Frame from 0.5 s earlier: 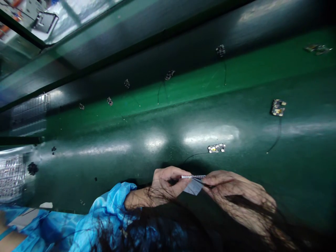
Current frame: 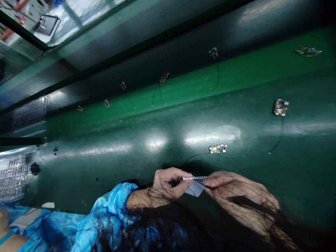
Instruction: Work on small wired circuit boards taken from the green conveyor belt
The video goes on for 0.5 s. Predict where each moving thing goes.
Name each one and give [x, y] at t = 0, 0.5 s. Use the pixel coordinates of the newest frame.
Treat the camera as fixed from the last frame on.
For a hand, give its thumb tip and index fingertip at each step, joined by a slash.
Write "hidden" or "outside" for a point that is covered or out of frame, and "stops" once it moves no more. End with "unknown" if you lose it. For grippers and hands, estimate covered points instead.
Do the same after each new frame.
white sticker sheet: [195, 186] [184, 181]
left hand: [191, 181]/[193, 179] [180, 173]/[182, 168]

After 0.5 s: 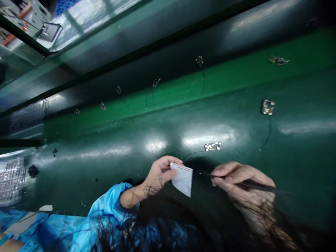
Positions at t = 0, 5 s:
left hand: [178, 171]/[180, 166] [190, 90]/[184, 88]

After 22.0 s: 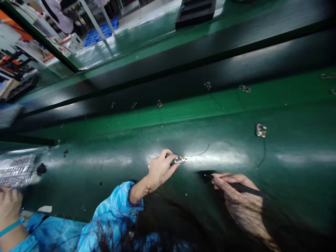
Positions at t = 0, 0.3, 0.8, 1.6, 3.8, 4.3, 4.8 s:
white sticker sheet: [150, 167] [156, 180] [157, 181] [157, 181] hidden hidden [156, 183]
black tweezers: [236, 185] [225, 185] [217, 183] stops
small circuit board with black wire: [180, 160] [191, 174] [191, 172] [192, 172] hidden hidden [193, 174]
left hand: [178, 166]/[177, 158] [189, 184]/[188, 179] [186, 182]/[192, 180] [185, 183]/[192, 180] unknown
right hand: [219, 179]/[226, 183] [205, 178]/[211, 182] [202, 176]/[203, 181] stops

